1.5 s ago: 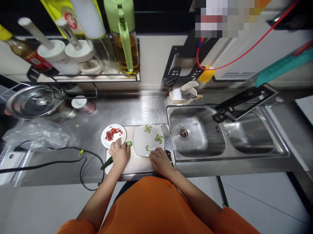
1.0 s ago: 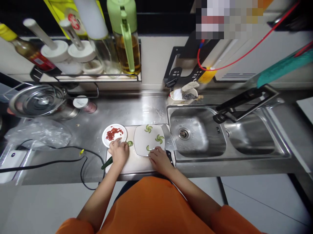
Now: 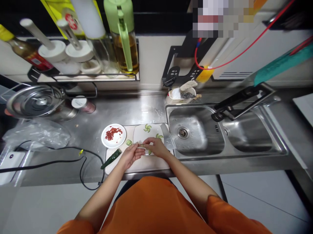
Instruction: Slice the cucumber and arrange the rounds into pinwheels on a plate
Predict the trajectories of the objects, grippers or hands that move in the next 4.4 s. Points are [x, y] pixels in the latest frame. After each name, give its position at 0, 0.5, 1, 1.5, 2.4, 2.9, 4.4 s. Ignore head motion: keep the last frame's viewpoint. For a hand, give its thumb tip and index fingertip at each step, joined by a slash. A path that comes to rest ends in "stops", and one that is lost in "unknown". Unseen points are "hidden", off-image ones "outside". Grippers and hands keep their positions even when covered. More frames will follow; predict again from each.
thin cucumber slice: [141, 145] [146, 147] [148, 148] stops
left hand: [139, 142]/[141, 145] [144, 147]/[143, 143] [144, 150]/[146, 150] [144, 150]/[146, 150] [145, 151]/[147, 152] [124, 146]/[125, 144] [137, 141]/[137, 143]
right hand: [144, 144]/[143, 146] [149, 145]/[148, 145] [151, 146]/[150, 148] [150, 145]/[150, 147] [152, 148]/[152, 150] [155, 152]/[155, 154] [141, 142]/[140, 143]

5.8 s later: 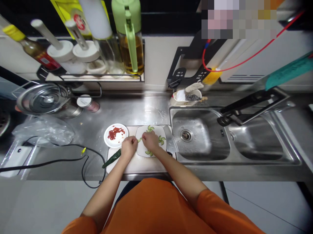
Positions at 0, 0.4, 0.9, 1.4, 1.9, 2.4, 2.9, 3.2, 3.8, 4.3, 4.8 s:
thin cucumber slice: hidden hidden hidden [132, 143] [132, 143] [132, 144] [134, 144] [136, 144] [140, 142] stops
left hand: [135, 140]/[136, 142] [135, 140]/[137, 139] [135, 140]/[137, 140] [129, 143]/[129, 140] [131, 144]/[130, 143] [130, 143]/[130, 143] [132, 146]/[131, 146] [133, 140]/[134, 145] [140, 143]/[139, 140] [138, 136]/[139, 135] [138, 137]/[139, 136]
right hand: [144, 137]/[143, 138] [143, 140]/[143, 139] [146, 144]/[142, 139] [148, 144]/[146, 143] [147, 149]/[145, 148] [145, 148]/[143, 147] [136, 145]/[134, 145] [139, 145]/[137, 147] [144, 145]/[142, 146] [143, 141]/[144, 139] [143, 141]/[142, 141]

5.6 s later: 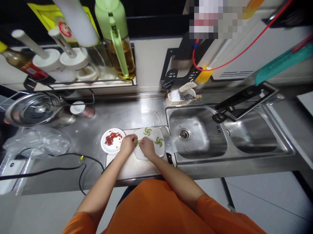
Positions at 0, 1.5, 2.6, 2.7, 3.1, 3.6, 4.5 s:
left hand: [135, 139]/[138, 140] [135, 140]/[136, 140] [119, 138]/[121, 139] [119, 138]/[121, 140] [134, 144]/[135, 144] [137, 144]/[138, 145] [121, 144]/[122, 144]
right hand: [143, 143]/[141, 143] [151, 149]/[149, 149] [182, 156]/[183, 155] [182, 156]/[183, 155] [182, 156]/[183, 155] [181, 156]/[182, 155] [168, 147]/[168, 147]

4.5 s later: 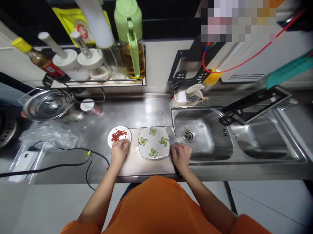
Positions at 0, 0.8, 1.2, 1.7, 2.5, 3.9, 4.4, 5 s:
left hand: [127, 142]/[128, 142] [125, 135]/[126, 133] [140, 134]/[141, 134] [151, 132]/[152, 132] [152, 132]/[153, 131] [124, 134]/[124, 135] [149, 145]/[149, 145] [157, 147]/[157, 148]
right hand: [173, 148]/[173, 148] [145, 143]/[144, 143] [153, 137]/[151, 136] [155, 132]/[155, 131] [155, 131]/[154, 132] [151, 144]/[150, 144] [153, 145]/[152, 143] [162, 149]/[161, 150]

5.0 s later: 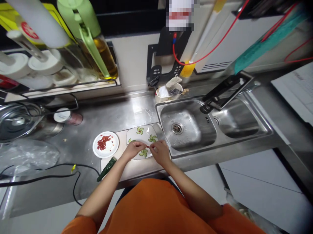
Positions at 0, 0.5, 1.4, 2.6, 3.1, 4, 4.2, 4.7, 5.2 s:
left hand: [146, 146]/[147, 146] [152, 138]/[152, 139] [151, 138]/[152, 138] [106, 139]/[106, 139] [105, 138]/[106, 140] [141, 154]/[142, 155] [142, 155]/[142, 157] [141, 155]/[142, 153] [142, 154]/[143, 153]
right hand: [151, 147]/[150, 148] [156, 140]/[155, 141] [155, 140]/[155, 142] [146, 149]/[146, 150] [145, 150]/[145, 151] stops

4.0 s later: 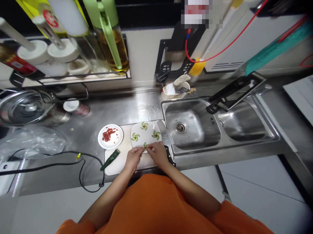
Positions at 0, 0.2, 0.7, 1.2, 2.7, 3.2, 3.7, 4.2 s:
left hand: [145, 148]/[145, 149] [145, 149]/[145, 152] [145, 149]/[146, 148] [145, 148]/[146, 148] [134, 161]/[136, 158] stops
right hand: [148, 148]/[147, 148] [148, 148]/[148, 149] [149, 147]/[149, 148] [148, 147]/[149, 148] [159, 151]/[158, 152] [156, 149]/[159, 148] [155, 145]/[156, 148] [150, 146]/[152, 145]

